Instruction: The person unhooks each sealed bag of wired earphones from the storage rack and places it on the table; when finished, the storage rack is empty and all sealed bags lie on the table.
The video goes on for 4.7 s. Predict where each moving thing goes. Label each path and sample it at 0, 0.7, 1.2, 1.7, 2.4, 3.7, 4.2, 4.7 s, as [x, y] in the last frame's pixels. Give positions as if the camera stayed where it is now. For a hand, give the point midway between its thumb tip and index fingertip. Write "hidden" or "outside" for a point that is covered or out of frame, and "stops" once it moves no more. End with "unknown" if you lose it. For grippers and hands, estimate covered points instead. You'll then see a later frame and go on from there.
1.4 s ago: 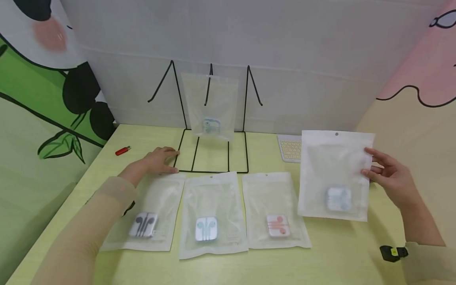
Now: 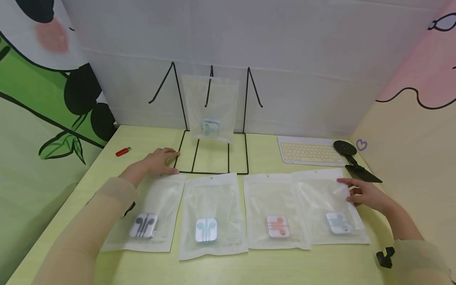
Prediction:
right hand: [334, 190] [333, 193] [329, 181] [303, 163] [249, 135] [224, 105] [219, 107] [216, 108]

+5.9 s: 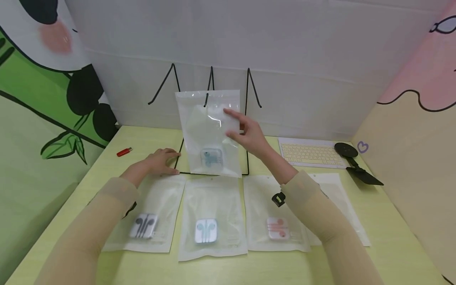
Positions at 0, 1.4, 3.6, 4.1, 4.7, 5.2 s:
sealed bag of teal earphones: [210, 133] [243, 149] [404, 228] [402, 237] [392, 238] [389, 234]
right hand: [219, 122] [256, 139] [412, 204] [406, 214] [387, 222] [381, 216]

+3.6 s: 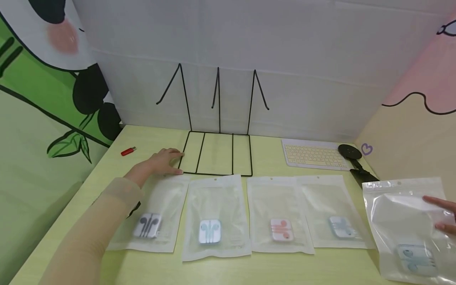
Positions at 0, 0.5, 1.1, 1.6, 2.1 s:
sealed bag of teal earphones: [409, 231] [406, 239] [397, 241] [393, 237] hidden
right hand: [418, 207] [411, 217] [391, 225] [385, 219] unknown

